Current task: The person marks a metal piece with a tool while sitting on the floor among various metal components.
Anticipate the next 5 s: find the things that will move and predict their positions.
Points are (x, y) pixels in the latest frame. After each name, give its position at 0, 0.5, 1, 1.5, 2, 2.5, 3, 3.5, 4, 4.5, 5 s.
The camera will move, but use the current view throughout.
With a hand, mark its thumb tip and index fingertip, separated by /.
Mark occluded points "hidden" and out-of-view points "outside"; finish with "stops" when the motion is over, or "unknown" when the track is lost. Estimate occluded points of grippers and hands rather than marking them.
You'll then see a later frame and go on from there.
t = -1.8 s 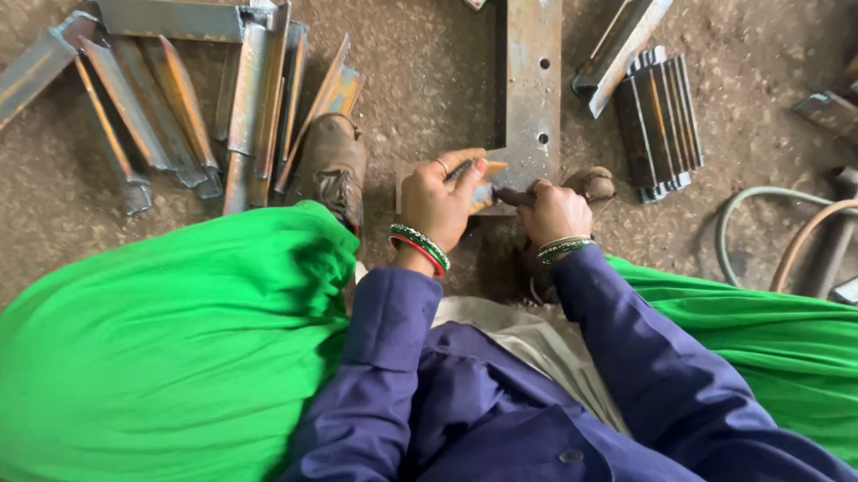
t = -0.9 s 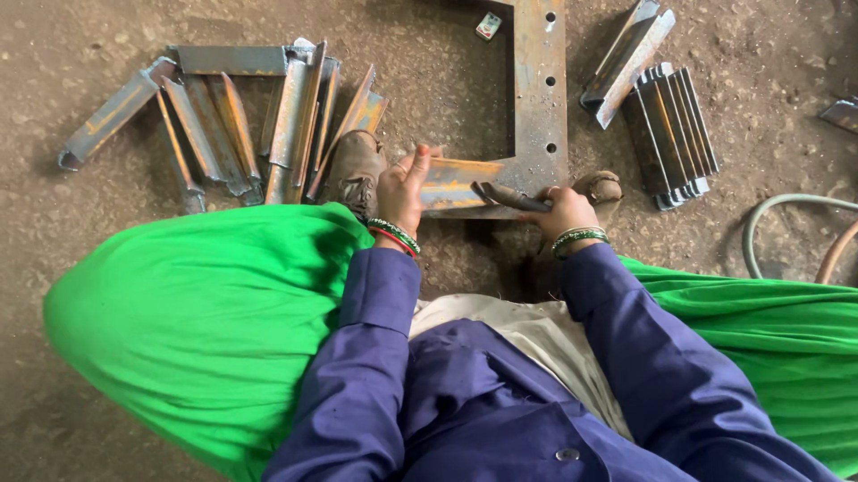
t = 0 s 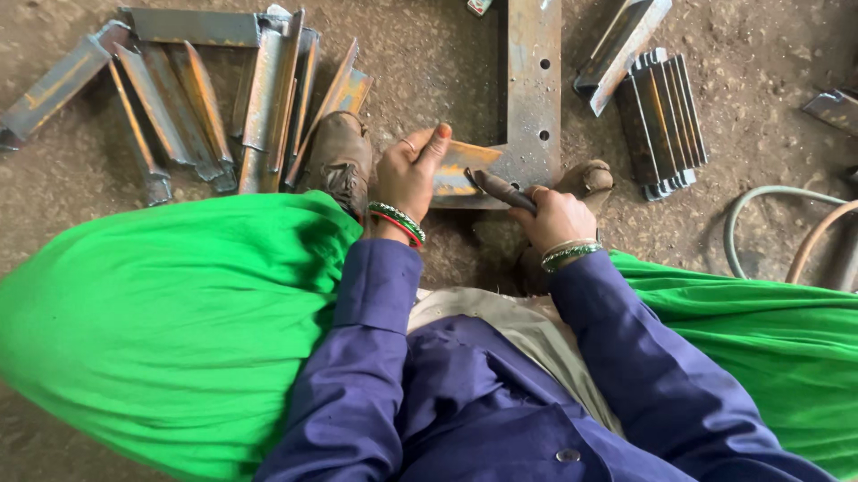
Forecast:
rusty steel channel piece: (456, 167) (464, 170) (474, 163) (478, 174) (477, 173) (473, 181) (474, 168) (470, 170) (465, 164) (478, 163) (483, 141)
dark steel chisel: (509, 193) (512, 193) (514, 170) (512, 173) (508, 170) (515, 179) (521, 188) (513, 187) (523, 183) (530, 197) (545, 195)
left hand: (442, 130)/(440, 134) (470, 137)/(462, 137) (470, 136)/(469, 133) (478, 132)/(470, 137) (480, 130)/(471, 139) (479, 129)/(473, 136) (475, 131)/(469, 141) (472, 135)/(463, 141) (481, 135)/(468, 138) (485, 125)/(477, 135) (468, 112)/(460, 87)
right hand: (515, 214)/(529, 206) (518, 213)/(534, 208) (532, 183)/(531, 160) (521, 185)/(523, 172) (511, 177)/(522, 165) (510, 178)/(524, 168) (516, 192)/(534, 182) (515, 193)/(527, 181) (526, 190)/(538, 178) (533, 194)/(549, 186) (554, 195)/(565, 186)

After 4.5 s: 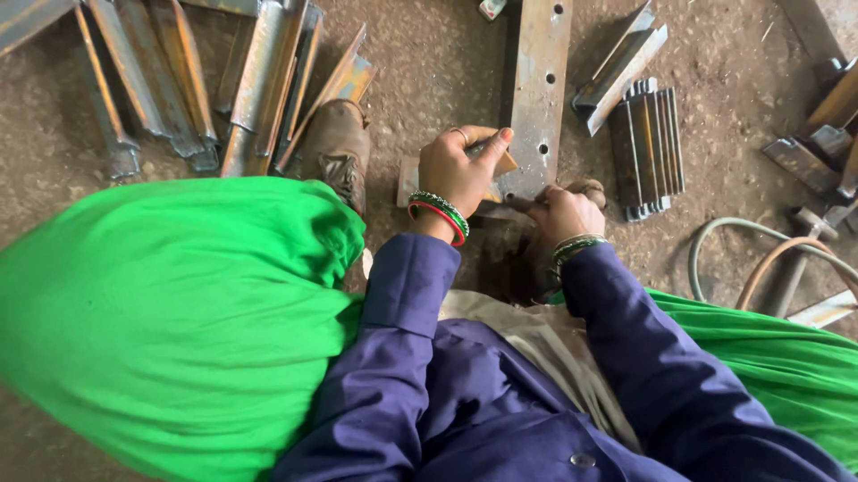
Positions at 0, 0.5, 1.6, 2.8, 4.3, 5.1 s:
rusty steel channel piece: (495, 169) (502, 146) (516, 166) (485, 233) (499, 229) (499, 233)
dark steel chisel: (527, 206) (540, 206) (584, 176) (515, 207) (514, 176) (513, 202)
left hand: (512, 131)/(496, 138) (496, 114)/(482, 86) (503, 152)/(500, 145) (475, 235)/(465, 232) (484, 243)/(470, 239) (483, 243)/(469, 238)
right hand: (531, 204)/(546, 197) (550, 207)/(561, 199) (589, 187)/(605, 177) (518, 216)/(531, 206) (513, 189)/(526, 179) (514, 212)/(521, 193)

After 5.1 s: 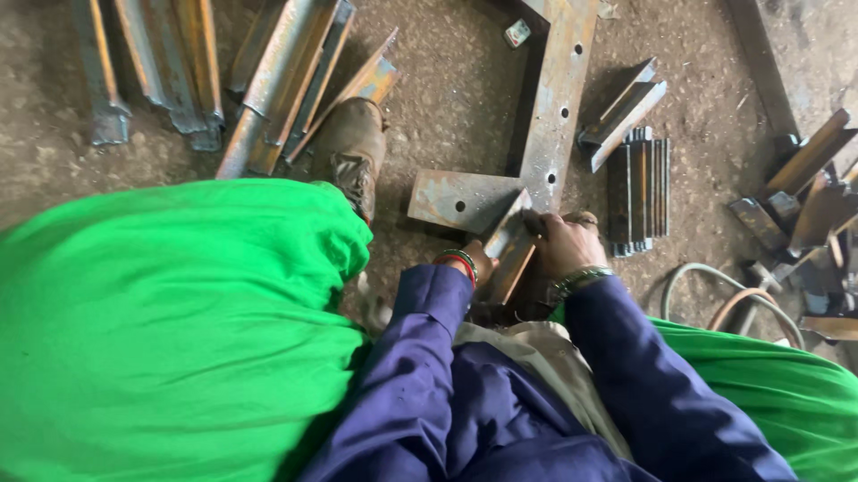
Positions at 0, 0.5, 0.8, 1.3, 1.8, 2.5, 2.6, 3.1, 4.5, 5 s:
rusty steel channel piece: (508, 249) (511, 242) (511, 241) (514, 237) (517, 240) (509, 240) (515, 240) (512, 232) (516, 234) (520, 238)
dark steel chisel: (535, 222) (537, 206) (541, 214) (548, 199) (547, 209) (540, 211) (544, 219) (539, 194) (538, 188) (541, 206)
left hand: (492, 257)/(476, 249) (505, 263)/(480, 244) (519, 286)/(484, 229) (517, 290)/(485, 228) (525, 284)/(485, 237) (525, 281)/(484, 237) (525, 279)/(486, 243) (529, 272)/(489, 231) (528, 268)/(496, 239) (530, 277)/(499, 234)
right hand: (535, 233)/(543, 214) (539, 218)/(545, 211) (542, 219)/(552, 207) (545, 216)/(558, 201) (547, 213)/(556, 198) (540, 219)/(544, 202) (541, 222)/(545, 210) (538, 209)/(546, 193) (543, 202)/(548, 188) (542, 215)/(550, 202)

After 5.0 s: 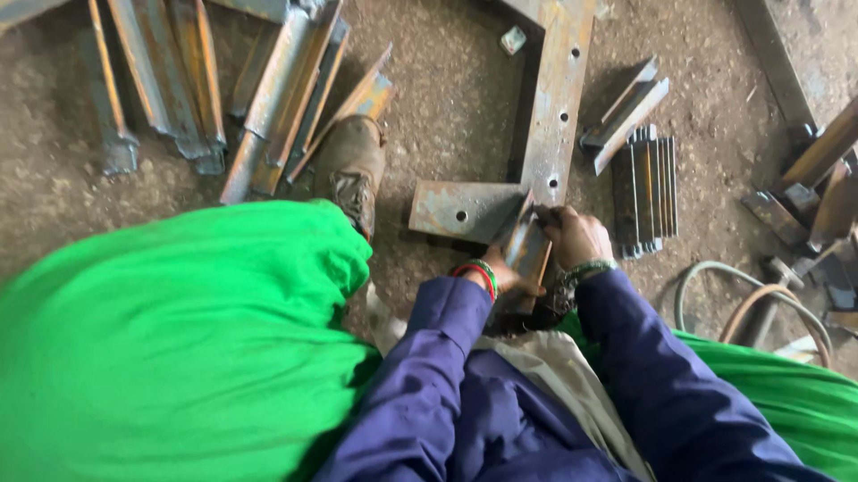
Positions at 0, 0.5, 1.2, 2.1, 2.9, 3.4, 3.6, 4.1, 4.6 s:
rusty steel channel piece: (526, 249) (524, 246) (517, 242) (519, 243) (523, 228) (520, 227) (515, 216) (492, 193) (493, 201)
dark steel chisel: (546, 217) (549, 218) (543, 211) (540, 219) (548, 228) (542, 225) (553, 210) (558, 218) (560, 226)
left hand: (537, 289)/(505, 246) (536, 290)/(496, 239) (540, 282)/(494, 246) (541, 283)/(494, 248) (523, 268)/(494, 242) (509, 258)/(495, 250) (503, 246)/(492, 236) (471, 213)/(477, 192) (469, 210)/(463, 183)
right hand: (547, 227)/(554, 212) (550, 230)/(560, 210) (548, 225)/(556, 206) (540, 236)/(549, 215) (555, 238)/(559, 223) (549, 240)/(554, 222) (561, 230)/(567, 209) (563, 237)/(572, 218) (558, 254)/(579, 227)

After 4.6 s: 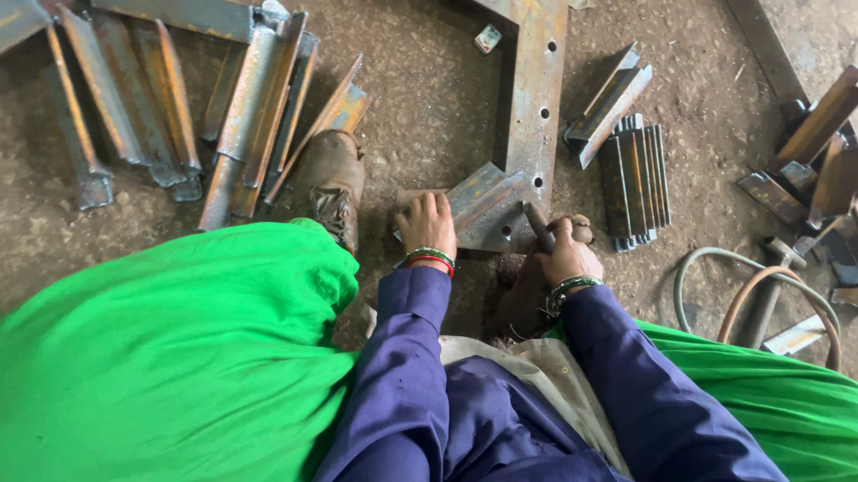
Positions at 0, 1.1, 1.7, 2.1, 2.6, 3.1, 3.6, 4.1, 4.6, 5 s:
rusty steel channel piece: (469, 208) (477, 196) (480, 194) (478, 193) (464, 208) (464, 208) (474, 203) (479, 206) (475, 193) (469, 217)
dark steel chisel: (539, 228) (519, 210) (534, 182) (540, 182) (518, 245) (507, 225) (523, 220) (568, 177) (529, 233) (555, 209)
left hand: (446, 218)/(438, 192) (477, 219)/(481, 178) (476, 222)/(481, 179) (479, 220)/(484, 177) (400, 176)/(381, 168) (388, 229)/(383, 221) (453, 249)/(443, 204) (463, 249)/(432, 208) (459, 246)/(446, 206) (469, 277)/(471, 278)
right hand: (539, 256)/(557, 227) (514, 230)/(533, 212) (526, 201)/(545, 188) (530, 202)/(550, 187) (520, 256)/(526, 234) (504, 248)/(524, 244) (515, 243)/(533, 221) (566, 190)/(576, 182) (539, 235)/(538, 232) (561, 224)/(565, 213)

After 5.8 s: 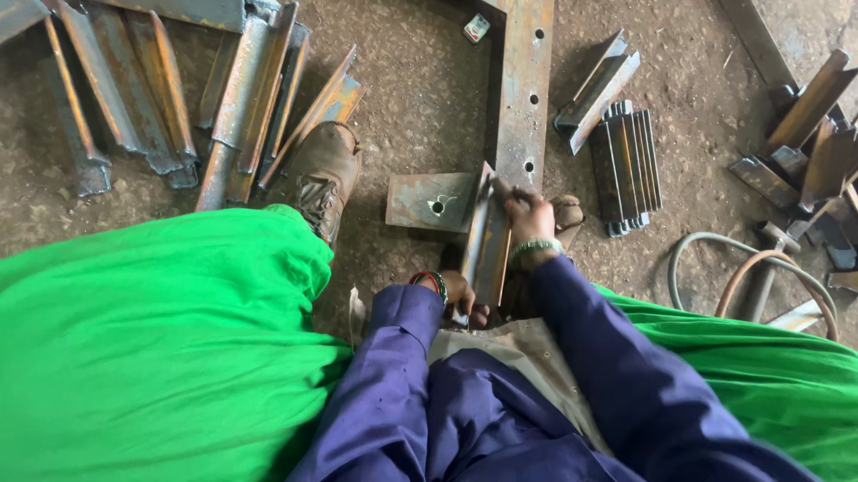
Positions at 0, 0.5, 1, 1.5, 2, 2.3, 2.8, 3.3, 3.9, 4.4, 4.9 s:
rusty steel channel piece: (487, 245) (481, 244) (485, 243) (484, 246) (486, 244) (487, 244) (499, 225) (494, 223) (496, 221) (489, 211) (498, 212)
dark steel chisel: (505, 194) (501, 181) (506, 191) (502, 209) (504, 222) (507, 192) (519, 211) (520, 215) (524, 219) (515, 190) (522, 216)
left hand: (466, 306)/(478, 306) (461, 315)/(470, 317) (462, 318)/(471, 321) (462, 313)/(471, 314) (464, 313)/(471, 314) (466, 308)/(476, 311) (488, 265)/(497, 266) (490, 265)/(499, 269) (493, 263)/(501, 273) stops
right hand: (509, 203)/(513, 192) (500, 195)/(515, 182) (505, 206)/(516, 189) (504, 220)/(513, 201) (505, 232)/(516, 212) (508, 206)/(520, 191) (521, 225)/(525, 208) (522, 225)/(532, 208) (523, 229)/(533, 210) (519, 209)/(528, 190) (521, 227)/(528, 205)

